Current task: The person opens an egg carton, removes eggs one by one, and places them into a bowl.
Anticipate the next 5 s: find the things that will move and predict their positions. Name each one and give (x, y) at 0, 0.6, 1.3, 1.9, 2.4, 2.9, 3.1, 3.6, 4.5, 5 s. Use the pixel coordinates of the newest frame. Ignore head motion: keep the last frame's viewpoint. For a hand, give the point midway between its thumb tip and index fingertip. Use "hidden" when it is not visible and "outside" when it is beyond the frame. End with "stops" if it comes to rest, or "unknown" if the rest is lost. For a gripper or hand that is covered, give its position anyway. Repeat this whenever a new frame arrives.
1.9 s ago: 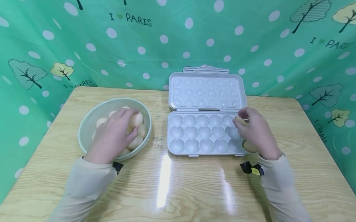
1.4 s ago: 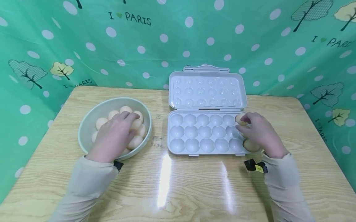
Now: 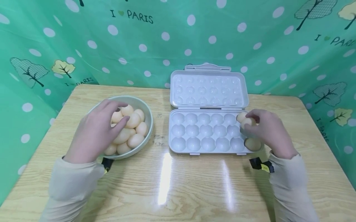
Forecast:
pale brown egg: (248, 124) (242, 119) (217, 127) (193, 141) (189, 143) (184, 143) (180, 138) (142, 114) (117, 116) (116, 122)
left hand: (124, 112) (135, 116) (167, 129) (180, 141) (183, 145) (181, 144) (177, 140) (140, 117) (114, 114) (113, 119)
right hand: (245, 123) (240, 118) (215, 127) (192, 142) (188, 143) (187, 144) (189, 141) (198, 136) (232, 138) (240, 142)

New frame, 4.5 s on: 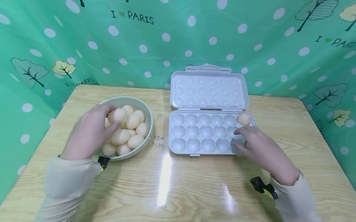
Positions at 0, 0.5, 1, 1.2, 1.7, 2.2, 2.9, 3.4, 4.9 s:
pale brown egg: (117, 117) (116, 123) (117, 124) stops
pale brown egg: (252, 146) (252, 146) (252, 145) (251, 145) (252, 144) (254, 142) (239, 137) (223, 136) (156, 111)
left hand: (114, 115) (113, 120) (112, 120) (114, 118) (117, 117) (121, 114) (139, 118) (156, 124) (152, 112)
right hand: (232, 140) (241, 143) (246, 145) (247, 144) (247, 144) (248, 140) (237, 137) (219, 136) (196, 123)

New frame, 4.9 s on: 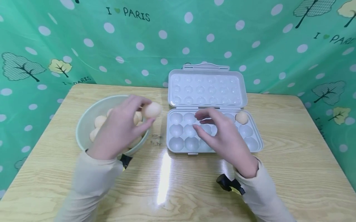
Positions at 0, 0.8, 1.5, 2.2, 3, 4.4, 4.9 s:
pale brown egg: (152, 110) (122, 102) (117, 108) (119, 110) (114, 111) stops
pale brown egg: (241, 117) (241, 117) (241, 117) (241, 117) (242, 118) (224, 115) (206, 123)
left hand: (148, 112) (119, 102) (115, 107) (118, 108) (117, 105) (137, 107) (153, 114)
right hand: (193, 122) (219, 110) (234, 106) (242, 111) (239, 117) (221, 115) (204, 122)

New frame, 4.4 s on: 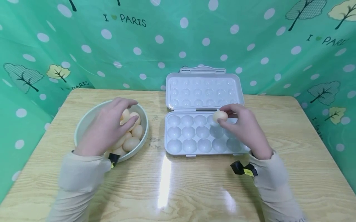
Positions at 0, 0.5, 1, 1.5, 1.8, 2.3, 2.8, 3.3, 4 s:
pale brown egg: (220, 117) (203, 125) (186, 134) (180, 135) (178, 134) (165, 126) (152, 117) (105, 111) (97, 121)
left hand: (135, 111) (150, 117) (169, 131) (178, 138) (177, 138) (164, 128) (147, 118) (100, 112) (93, 121)
right hand: (218, 117) (201, 124) (183, 135) (178, 136) (177, 135) (182, 131) (187, 128) (193, 127) (200, 128)

